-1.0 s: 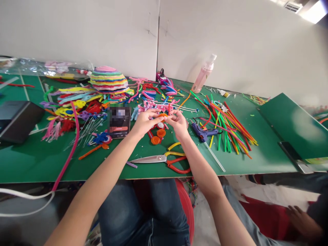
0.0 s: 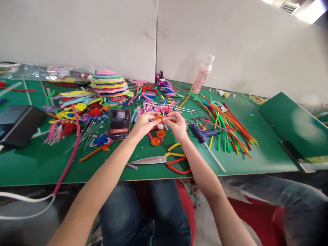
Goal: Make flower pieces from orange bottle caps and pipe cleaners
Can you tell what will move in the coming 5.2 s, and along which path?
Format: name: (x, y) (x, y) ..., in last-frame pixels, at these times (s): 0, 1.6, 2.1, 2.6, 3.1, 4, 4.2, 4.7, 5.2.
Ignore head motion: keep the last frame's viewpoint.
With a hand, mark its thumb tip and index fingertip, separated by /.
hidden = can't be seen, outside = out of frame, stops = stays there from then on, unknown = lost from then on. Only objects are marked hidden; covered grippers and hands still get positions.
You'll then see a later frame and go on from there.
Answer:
orange pipe cleaner coil: (160, 118) (165, 132) stops
long orange pipe cleaner: hidden hidden (234, 114) (215, 85) (182, 113) (192, 126) (194, 126) (196, 127) (194, 125)
left hand: (165, 119)/(161, 123) outside (165, 122)/(166, 121) (155, 113)/(158, 113) (156, 119)/(160, 118) (161, 123)/(162, 123) (162, 124)/(162, 124) (161, 123)/(162, 123) (162, 126)/(161, 128)
right hand: (163, 117)/(168, 116) (229, 122)/(231, 122) (238, 113)/(236, 113) (230, 94)/(227, 92) (189, 112)/(185, 113) (167, 123)/(165, 122) (170, 122)/(168, 122) (171, 123)/(168, 121) (167, 126)/(164, 126)

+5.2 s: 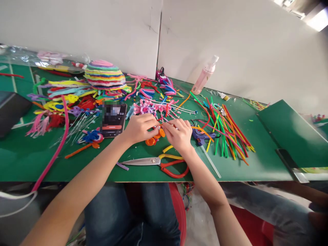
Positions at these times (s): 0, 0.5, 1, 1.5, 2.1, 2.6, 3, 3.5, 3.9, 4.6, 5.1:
long orange pipe cleaner: (193, 128) (189, 132) (189, 131) (193, 130) (190, 132) (190, 138) (191, 134) (189, 126) (186, 133) (190, 127) (192, 128)
left hand: (158, 126)/(157, 128) (158, 122)/(156, 127) (165, 128)/(162, 128) (167, 125)/(159, 129) (165, 125)/(161, 128) (163, 123)/(162, 126) (162, 124)/(160, 125) (160, 131)/(158, 131) (160, 116)/(153, 123) (161, 126)/(159, 124) (161, 123)/(159, 124)
right hand: (164, 126)/(161, 126) (163, 127)/(159, 124) (165, 125)/(162, 125) (163, 126)/(164, 124) (164, 125)/(162, 124) (166, 125)/(163, 124) (164, 126)/(162, 124) (163, 127)/(159, 127) (161, 125)/(156, 120) (164, 124)/(158, 124) (163, 124)/(162, 123)

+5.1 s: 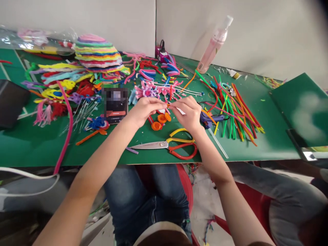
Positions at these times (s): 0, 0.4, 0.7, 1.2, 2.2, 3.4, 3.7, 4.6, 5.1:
long orange pipe cleaner: (201, 110) (195, 110) (191, 119) (202, 112) (197, 116) (198, 114) (203, 113) (196, 115) (200, 110)
left hand: (168, 106)/(165, 107) (166, 119)/(165, 116) (165, 100)/(164, 100) (170, 104)/(165, 110) (167, 101)/(163, 102) (170, 103)/(164, 107) (170, 106)/(167, 106) (169, 104)/(165, 104) (167, 114)/(167, 113)
right hand: (170, 107)/(167, 106) (166, 115)/(164, 116) (168, 108)/(161, 102) (176, 103)/(169, 103) (169, 108)/(164, 108) (169, 108)/(166, 107) (171, 109)/(169, 107) (167, 108)/(164, 107) (169, 112)/(165, 112)

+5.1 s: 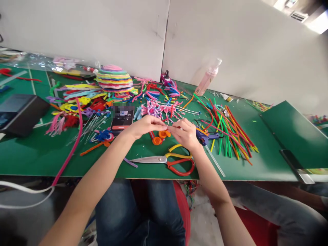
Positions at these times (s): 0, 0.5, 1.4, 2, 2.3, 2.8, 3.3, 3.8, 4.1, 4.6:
long orange pipe cleaner: (196, 128) (193, 131) (195, 129) (194, 132) (172, 122) (167, 126) (168, 120) (169, 120) (172, 122) (167, 130)
left hand: (168, 130)/(167, 129) (171, 121)/(166, 120) (167, 125)/(165, 124) (169, 119)/(164, 120) (169, 122)/(168, 123) (166, 129)/(164, 130) (167, 120)/(166, 120) (168, 120)/(167, 119) (170, 121)/(168, 123) (165, 130)/(165, 133)
right hand: (170, 128)/(166, 128) (168, 126)/(165, 122) (169, 126)/(166, 124) (168, 125)/(167, 122) (172, 124)/(171, 124) (170, 127)/(166, 126) (168, 124)/(168, 122) (167, 122)/(167, 124) (171, 123)/(169, 126) (167, 130)/(167, 133)

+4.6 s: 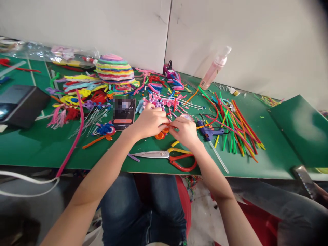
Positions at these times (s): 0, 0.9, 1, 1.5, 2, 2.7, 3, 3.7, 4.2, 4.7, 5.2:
long orange pipe cleaner: (170, 125) (170, 113) (171, 114) (177, 118) (171, 123) (171, 114) (172, 115) (169, 122) (170, 117) (170, 113) (173, 115)
left hand: (167, 125)/(167, 128) (169, 113)/(168, 113) (169, 113)/(168, 113) (170, 114)/(169, 118) (166, 123)/(164, 124) (170, 112)/(167, 113) (172, 115)/(170, 117) (169, 121)/(167, 122) (171, 117)/(168, 117) (170, 112)/(168, 114) (174, 116)/(173, 115)
right hand: (169, 126)/(169, 128) (174, 115)/(170, 116) (173, 115)/(170, 117) (172, 116)/(169, 120) (168, 124)/(167, 124) (171, 116)/(168, 120) (174, 117)/(171, 121) (169, 122)/(168, 122) (173, 117)/(171, 120) (169, 117)/(168, 121) (174, 116)/(172, 119)

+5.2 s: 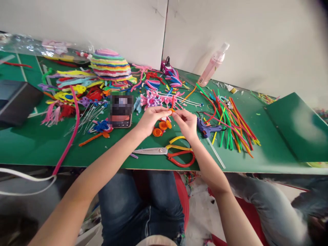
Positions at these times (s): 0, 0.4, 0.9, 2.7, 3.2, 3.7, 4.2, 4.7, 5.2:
long orange pipe cleaner: (172, 111) (167, 122) (169, 114) (179, 106) (178, 104) (166, 110) (170, 111) (167, 117) (169, 115)
left hand: (173, 112)/(172, 112) (164, 122)/(164, 126) (167, 114)/(165, 116) (161, 110)/(162, 110) (162, 110)/(162, 110) (167, 110)/(167, 111) (170, 111)/(169, 111) (165, 117)/(169, 116) (164, 116)/(164, 115)
right hand: (173, 113)/(171, 116) (167, 122)/(165, 125) (171, 114)/(168, 116) unknown

